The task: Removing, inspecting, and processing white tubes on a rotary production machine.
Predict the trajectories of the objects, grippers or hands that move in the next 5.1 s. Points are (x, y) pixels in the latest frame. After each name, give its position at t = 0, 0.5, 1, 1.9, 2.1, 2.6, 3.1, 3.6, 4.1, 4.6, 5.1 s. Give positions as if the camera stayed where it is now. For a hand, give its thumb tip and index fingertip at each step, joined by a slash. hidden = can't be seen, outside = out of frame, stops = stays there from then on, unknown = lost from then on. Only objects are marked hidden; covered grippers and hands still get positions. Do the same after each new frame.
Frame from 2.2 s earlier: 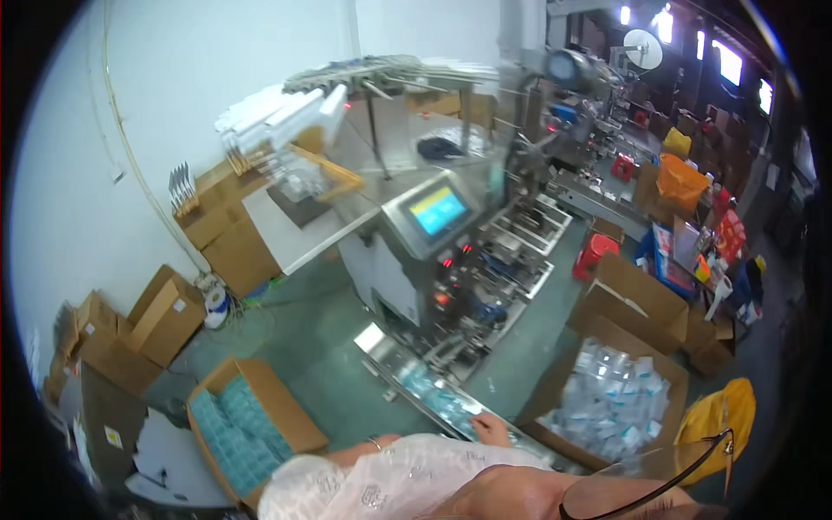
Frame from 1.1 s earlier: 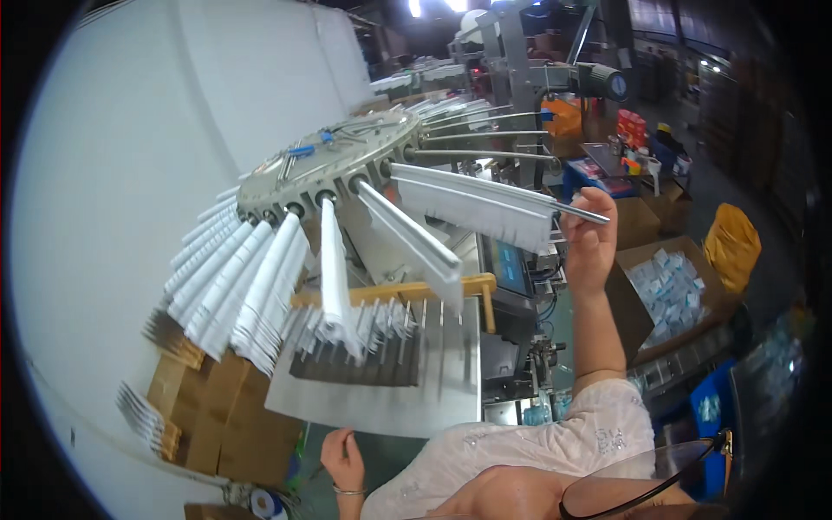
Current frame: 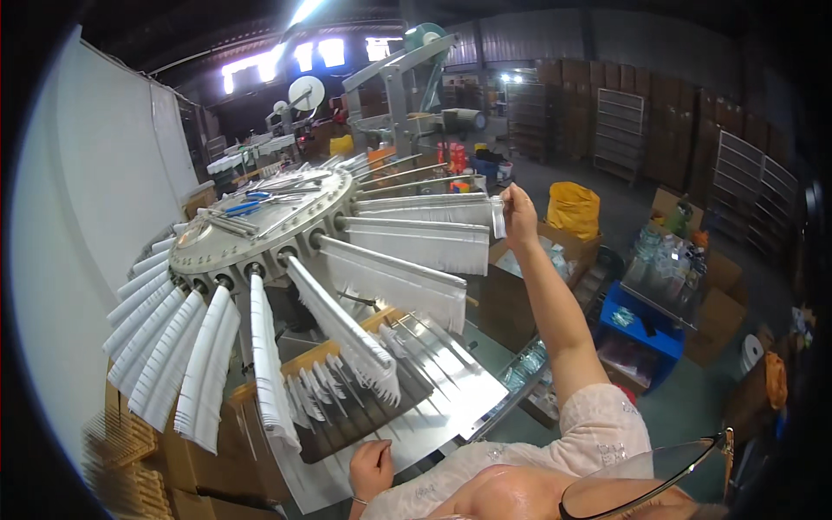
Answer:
thin metal rod: (442, 200) (459, 206) (509, 198) (483, 412) (410, 457) (395, 502) outside (351, 503) (399, 478) (364, 492) (327, 474)
left hand: (390, 450)/(391, 446) (383, 448)/(385, 444) (383, 447)/(384, 443) (416, 455)/(426, 442) (385, 463)/(397, 451) (366, 492)/(371, 487) (385, 516)/(394, 511) (340, 507)/(345, 502) (391, 489)/(409, 455) (314, 434)/(318, 420) (297, 389)/(310, 395)
right hand: (514, 186)/(508, 198) (529, 188)/(520, 200) (570, 182)/(560, 195) (567, 378)/(549, 385) (502, 447)/(482, 453) (409, 513)/(401, 506) outside outside outside outside (365, 512)/(351, 506)

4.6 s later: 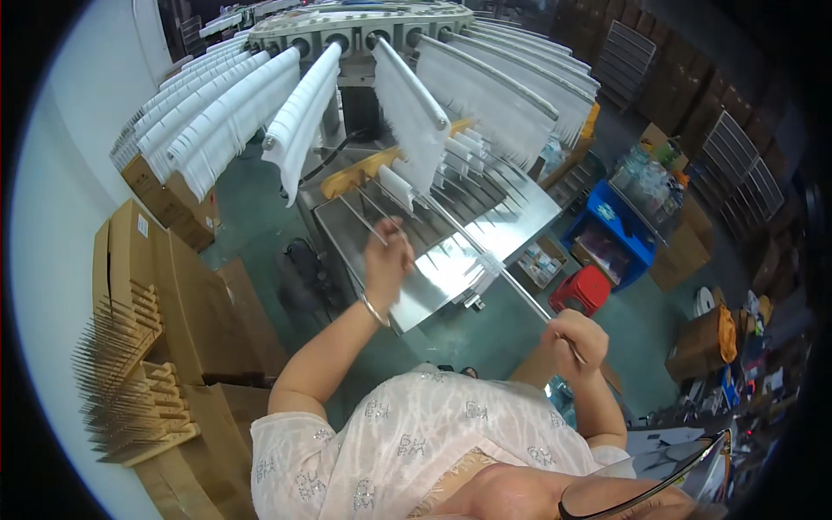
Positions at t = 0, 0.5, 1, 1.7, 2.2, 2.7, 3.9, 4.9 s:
thin metal rod: (501, 270) (473, 248) (527, 274) (516, 247) (514, 239) (562, 283) (629, 231) (644, 231)
bunch of white strips: (397, 187) (402, 193) (512, 259) (511, 239) (515, 242) (578, 284) (653, 239) (662, 238)
left hand: (406, 233)/(405, 219) (382, 186)/(394, 195) (383, 184)/(391, 182) (389, 173)/(398, 177) (434, 203)/(440, 194) (485, 270)/(474, 287) (639, 232)/(643, 228) (638, 213)/(641, 210)
right hand: (556, 331)/(555, 320) (513, 287)/(507, 277) (567, 302)/(555, 296) (566, 287)/(556, 282) (584, 280)/(580, 277) (633, 273)/(628, 267) (655, 266)/(653, 261) (676, 272)/(675, 267)

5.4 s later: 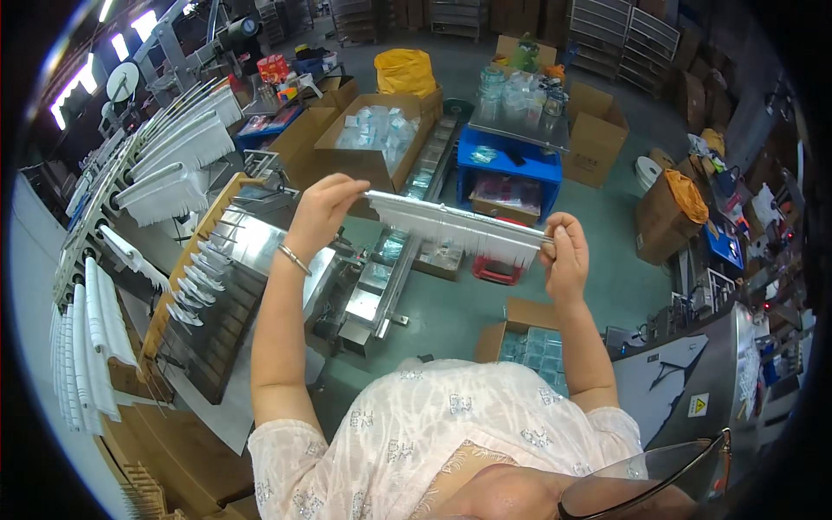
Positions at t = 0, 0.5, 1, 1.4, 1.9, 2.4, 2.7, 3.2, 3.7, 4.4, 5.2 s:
thin metal rod: (451, 212) (459, 191) (434, 151) (376, 120) (327, 96) (271, 65) (227, 86) (198, 109) (199, 112) (203, 107) (279, 69)
bunch of white strips: (452, 227) (462, 205) (431, 142) (372, 108) (332, 85) (275, 66) (234, 80) (201, 102) stops
left hand: (355, 190)/(364, 181) (371, 192)/(376, 177) (357, 157)/(363, 152) (313, 136)/(317, 131) (270, 121)/(269, 118) (213, 107)/(207, 94) (293, 131)/(291, 111) (299, 252)/(297, 239) (306, 291)/(305, 285) (303, 297)/(303, 293) (296, 272)/(292, 266)
right hand: (563, 226)/(554, 220) (554, 175)/(544, 176) (515, 125)/(506, 129) (446, 89)/(440, 99) (384, 66)/(378, 73) (326, 39)/(314, 45) (269, 58)/(260, 66) (254, 60)/(244, 74) (255, 60)/(250, 77) (252, 63)/(248, 80) (340, 30)/(331, 42)

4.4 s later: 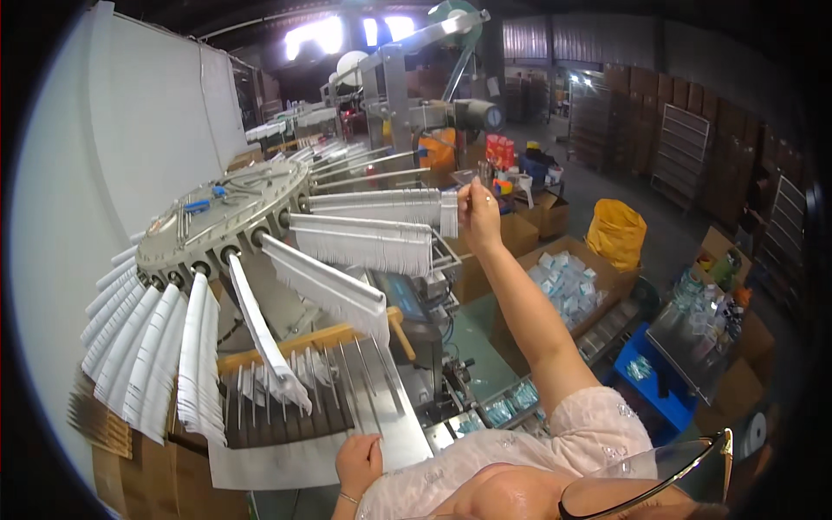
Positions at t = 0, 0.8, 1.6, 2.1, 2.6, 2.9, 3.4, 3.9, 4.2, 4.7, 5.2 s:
thin metal rod: (400, 196) (507, 200) (426, 363) (419, 360) (448, 365) (482, 361) (401, 442) (284, 485) (235, 467) (250, 449) (285, 485)
bunch of white strips: hidden hidden (276, 379) (276, 379) (276, 379) (276, 379) (276, 379) (276, 379) (276, 379) (298, 419) (325, 461)
left hand: (378, 445)/(381, 442) (386, 435)/(387, 428) (400, 423)/(391, 395) (391, 427)/(378, 398) (432, 407)/(424, 379) (482, 376)/(467, 348) (373, 471)/(388, 443) (265, 385)/(269, 380) (267, 361)/(274, 368) (266, 374)/(276, 367) (258, 364)/(281, 362)
right hand: (480, 180)/(466, 198) (591, 191)/(576, 202) (438, 215)/(433, 213) (449, 263)/(442, 267) (497, 368)/(504, 361) (479, 446)/(483, 423) (436, 507)/(440, 495) outside (260, 510)/(253, 501) (272, 490)/(264, 481) outside

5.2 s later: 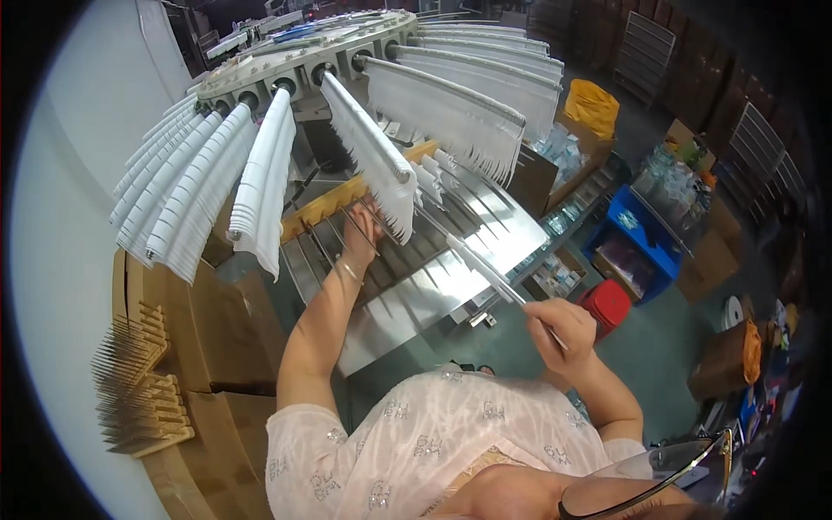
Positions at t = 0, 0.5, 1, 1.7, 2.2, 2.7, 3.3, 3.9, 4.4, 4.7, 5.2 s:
thin metal rod: (494, 274) (515, 278) (507, 263) (500, 243) (528, 261) (495, 218) (514, 239) (547, 261) (603, 272) (625, 199) (621, 159)
bunch of white strips: (478, 265) (486, 262) (480, 250) (485, 240) (519, 259) (468, 212) (499, 241) (534, 273) (587, 281) (604, 208) (594, 172)
left hand: (363, 200)/(380, 196) (399, 211)/(406, 204) (432, 221)/(438, 213) (425, 212)/(413, 168) (421, 213)/(414, 169) (422, 208)/(414, 165) (447, 241)/(433, 192) (471, 245)/(475, 224) (540, 275)/(531, 292) (589, 234)/(589, 247) (636, 216)/(635, 219)
right hand: (538, 316)/(534, 305) (551, 314)/(549, 304) (549, 301)/(546, 293) (547, 293)/(539, 286) (584, 331)/(579, 321) (544, 257)/(533, 250) (592, 293)/(579, 286) (630, 305)/(623, 301) (671, 249)/(666, 243) (668, 246)/(670, 244) (648, 211)/(646, 206)

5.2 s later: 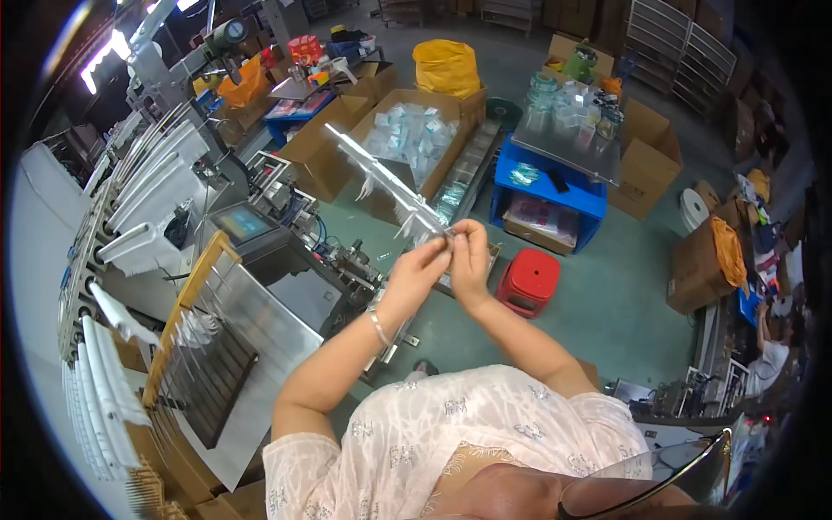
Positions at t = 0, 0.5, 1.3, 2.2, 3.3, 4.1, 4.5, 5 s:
thin metal rod: (390, 182) (378, 183) (343, 119) (293, 119) (234, 82) (167, 141) stops
bunch of white strips: (390, 194) (388, 197) (349, 134) (299, 138) (238, 103) (173, 156) stops
left hand: (441, 252)/(448, 251) (397, 181)/(399, 172) (274, 152)/(278, 145) (240, 163)/(238, 156) (181, 138)/(175, 125) (301, 267)/(296, 256) (293, 336)/(292, 329) (304, 335)/(303, 329)
right hand: (460, 235)/(458, 227) (447, 196)/(442, 193) (408, 87)/(400, 90) (337, 73)/(333, 78) (296, 41)/(284, 48) (218, 81)/(211, 96) (213, 85)/(211, 103) (218, 82)/(217, 101)

